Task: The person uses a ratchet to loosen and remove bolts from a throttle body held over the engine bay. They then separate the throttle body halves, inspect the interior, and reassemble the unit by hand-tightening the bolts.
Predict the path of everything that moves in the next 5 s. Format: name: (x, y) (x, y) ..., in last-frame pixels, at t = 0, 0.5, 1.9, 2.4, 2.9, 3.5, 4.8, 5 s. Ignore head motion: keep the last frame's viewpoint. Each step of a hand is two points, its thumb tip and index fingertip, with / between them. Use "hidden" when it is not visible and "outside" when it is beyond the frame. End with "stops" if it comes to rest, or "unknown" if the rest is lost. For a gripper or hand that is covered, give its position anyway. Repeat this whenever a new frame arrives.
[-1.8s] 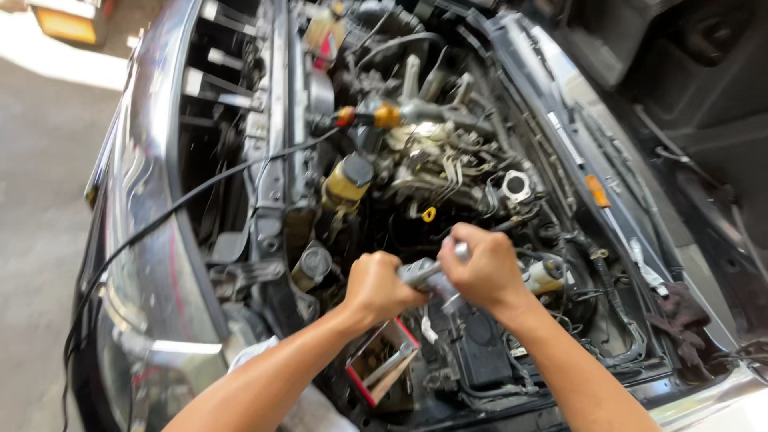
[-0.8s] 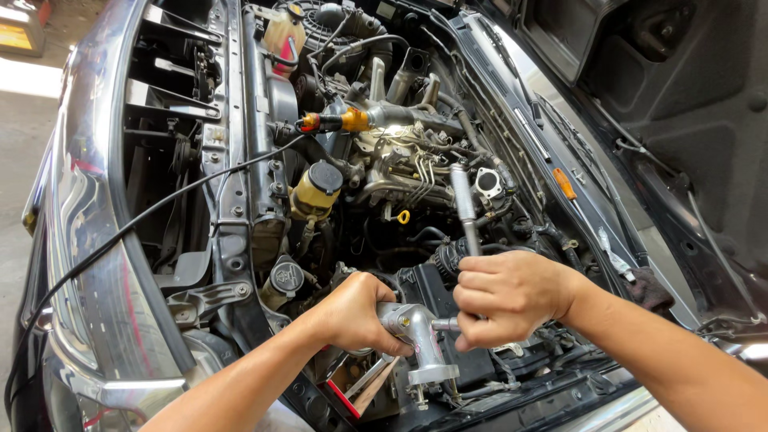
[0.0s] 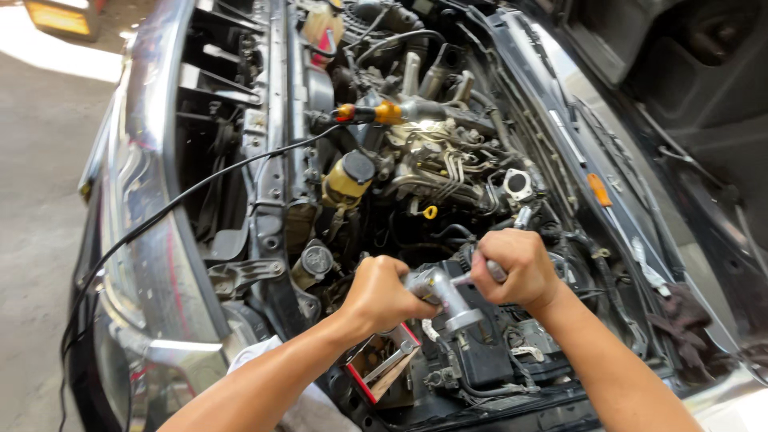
silver metal throttle body with elbow pipe: (434, 294) (417, 297) (378, 261) (386, 261) (394, 275) (393, 260) (390, 246) (400, 261)
chrome ratchet wrench with socket: (502, 254) (510, 250) (512, 295) (425, 336) (419, 337) (412, 343) (422, 345) (510, 344)
left hand: (432, 313)/(405, 299) (412, 310)/(398, 291) (386, 253)/(385, 243) (392, 280)/(387, 256) (391, 292)/(394, 267) (403, 286)/(395, 266) (395, 274)/(376, 269) (390, 289)/(375, 274)
right hand: (476, 255)/(489, 262) (471, 277)/(485, 277) (487, 285)/(492, 267) (416, 329)/(420, 251) (409, 326)/(413, 249) (405, 324)/(413, 250) (411, 331)/(400, 271) (493, 334)/(453, 289)

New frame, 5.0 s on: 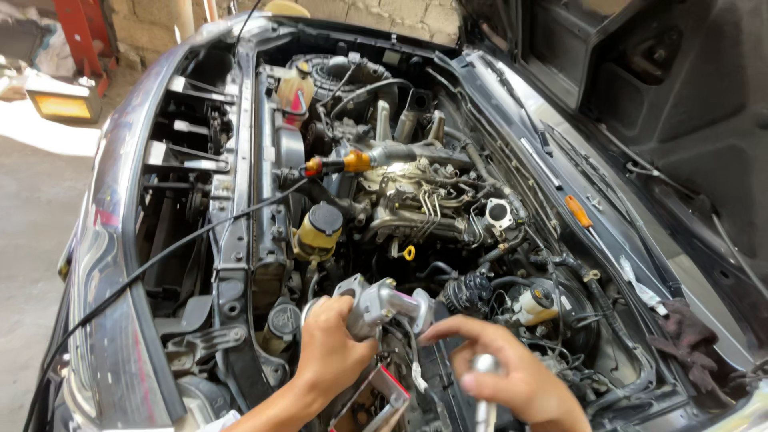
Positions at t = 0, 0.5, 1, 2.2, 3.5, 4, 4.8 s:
silver metal throttle body with elbow pipe: (374, 307) (367, 305) (364, 306) (354, 308) (346, 319) (339, 333) (352, 341)
chrome ratchet wrench with socket: (485, 390) (475, 383) (453, 390) (431, 397) (630, 323) (766, 397) (749, 375)
left hand: (367, 338)/(350, 324) (371, 336)/(371, 332) (371, 334)/(368, 334) (361, 341)/(364, 333) (340, 352)/(329, 323) (334, 364)/(322, 332) (350, 368)/(345, 342)
right hand: (464, 380)/(425, 334) (459, 363)/(412, 304) (436, 376)/(407, 305) (420, 386)/(391, 315) (643, 306)/(640, 299) (691, 334)/(702, 337) (690, 315)/(709, 309)

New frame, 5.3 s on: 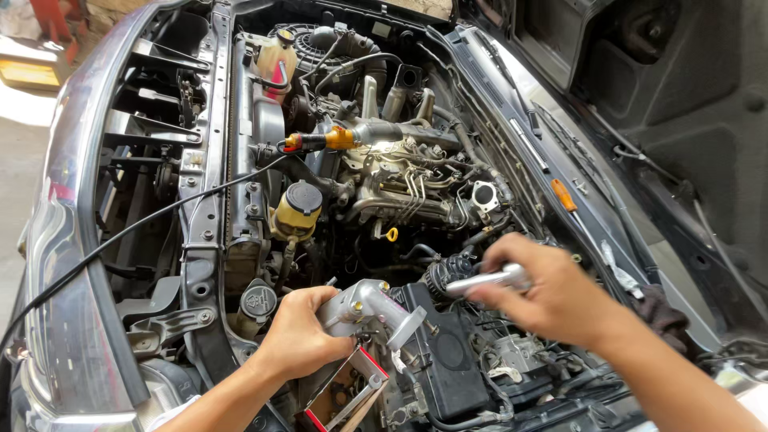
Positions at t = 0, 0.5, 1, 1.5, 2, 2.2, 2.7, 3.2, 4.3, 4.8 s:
silver metal throttle body with elbow pipe: (364, 314) (395, 320) (398, 343) (377, 309) (365, 314) (363, 321) (365, 319) (344, 317) (360, 336) (361, 338)
chrome ratchet wrench with socket: (506, 278) (426, 298) (419, 280) (374, 263) (399, 250) (395, 251) (424, 281) (433, 251) (441, 270) (429, 304)
left hand: (354, 340)/(349, 317) (387, 352)/(372, 330) (394, 368)/(357, 345) (377, 324)/(344, 317) (365, 316)/(357, 303) (367, 316)/(353, 304) (367, 327)/(355, 308) (361, 292)/(366, 293) (365, 348)/(350, 327) (361, 351)/(359, 326)
right hand: (476, 295)/(485, 274) (400, 319)/(409, 292) (382, 293)/(413, 301) (347, 243)/(373, 254) (351, 244)/(367, 256) (344, 246)/(356, 253) (396, 259)/(418, 269) (405, 238)/(424, 249) (373, 309)/(404, 302) (417, 334)/(410, 291)

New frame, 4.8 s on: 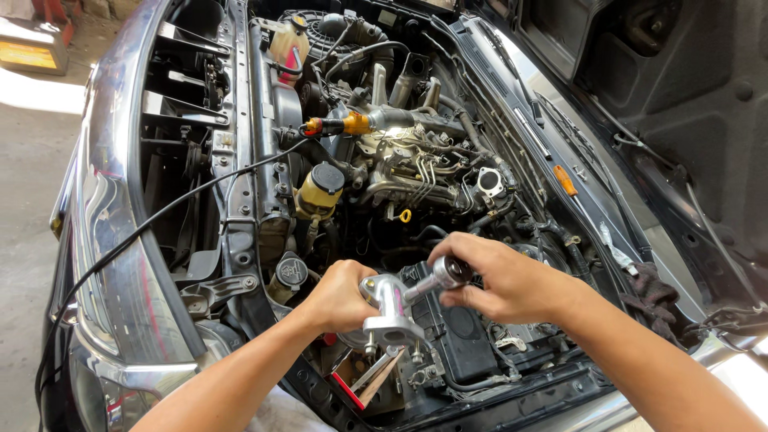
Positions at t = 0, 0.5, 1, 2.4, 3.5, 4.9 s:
silver metal throttle body with elbow pipe: (384, 307) (387, 326) (391, 325) (367, 308) (347, 306) (365, 304)
chrome ratchet wrench with socket: (454, 271) (466, 261) (460, 252) (499, 277) (444, 269) (429, 292)
left hand: (386, 318)/(381, 297) (392, 340)/(388, 324) (389, 339)/(389, 308) (364, 315)/(357, 290) (363, 314)/(337, 302) (373, 309)/(350, 293)
right hand: (443, 298)/(435, 261) (445, 332)/(436, 277) (439, 322)/(454, 286) (454, 279)/(480, 274) (442, 272)/(448, 273) (407, 295)/(425, 293)

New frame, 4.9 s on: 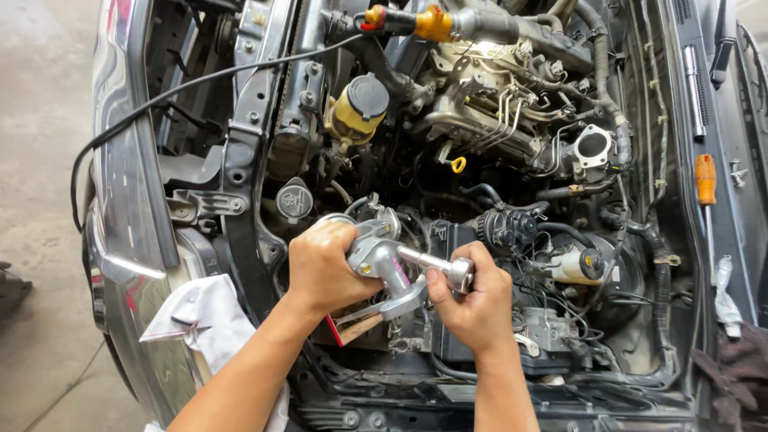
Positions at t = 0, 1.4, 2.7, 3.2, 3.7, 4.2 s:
silver metal throttle body with elbow pipe: (378, 260) (410, 289) (261, 304) (253, 311) (249, 309) (245, 315)
chrome ratchet wrench with socket: (456, 272) (524, 297) (446, 358) (402, 334) (405, 348) (407, 365)
left hand: (385, 269)/(364, 243) (407, 298)/(390, 270) (263, 319)/(252, 322) (250, 383)/(256, 316) (336, 430)/(294, 328) (330, 430)/(291, 332)
right hand: (428, 267)/(452, 270) (497, 343)/(500, 290) (404, 410)/(383, 402) (363, 395)/(347, 388) (360, 404)/(345, 398) (358, 414)/(340, 398)

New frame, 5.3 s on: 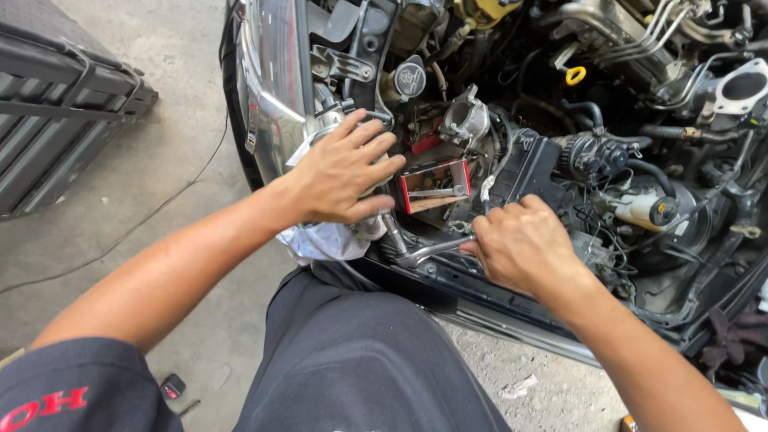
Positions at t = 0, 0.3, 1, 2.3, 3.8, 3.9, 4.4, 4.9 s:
chrome ratchet wrench with socket: (450, 246) (461, 244) (445, 260) (440, 257) (410, 263) stops
left hand: (389, 212)/(398, 160) (378, 204)/(384, 177) (372, 267)/(401, 211) (335, 213)/(369, 196) (330, 226)/(380, 194) (328, 235)/(382, 193) (338, 233)/(380, 193) (340, 231)/(385, 192)
right hand: (460, 245)/(496, 242) (471, 250)/(505, 241) (457, 268)/(490, 256) (461, 241)/(469, 248) (434, 247)/(448, 253) (433, 245)/(448, 253) (434, 249)/(443, 256) (439, 247)/(443, 260)

